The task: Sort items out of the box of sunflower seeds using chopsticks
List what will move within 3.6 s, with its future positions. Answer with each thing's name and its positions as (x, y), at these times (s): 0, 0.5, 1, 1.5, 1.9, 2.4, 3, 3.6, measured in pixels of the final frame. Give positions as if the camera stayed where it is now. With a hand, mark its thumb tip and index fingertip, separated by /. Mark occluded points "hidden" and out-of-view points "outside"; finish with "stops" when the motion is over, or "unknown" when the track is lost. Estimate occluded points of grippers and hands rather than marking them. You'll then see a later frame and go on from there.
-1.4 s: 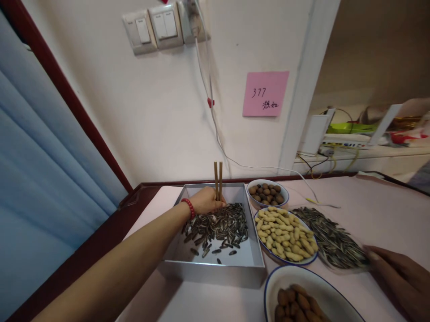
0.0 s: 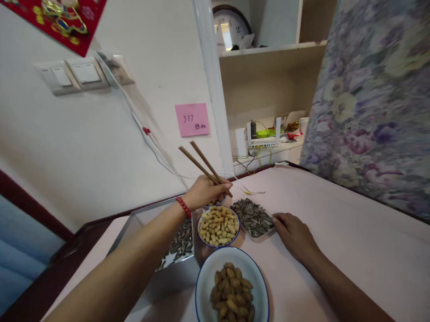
pair of wooden chopsticks: (208, 171) (144, 202) (153, 214) (154, 215) (153, 216) (134, 210) (167, 177) (217, 175)
left hand: (231, 186)/(232, 187) (165, 215)/(168, 215) (159, 233)/(161, 234) (163, 234)/(165, 233) (162, 234)/(161, 234) (158, 220)/(156, 224) (190, 184)/(193, 186) (239, 184)/(236, 188)

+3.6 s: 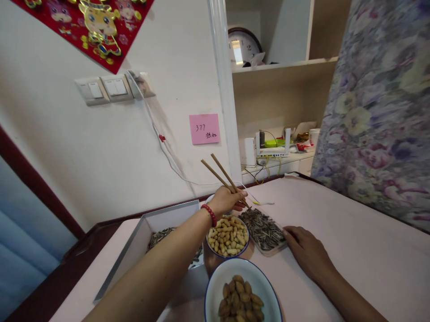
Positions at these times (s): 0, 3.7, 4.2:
pair of wooden chopsticks: (228, 182) (179, 210) (175, 206)
left hand: (250, 193)/(247, 196) (191, 228)/(189, 229) (188, 223)/(187, 225)

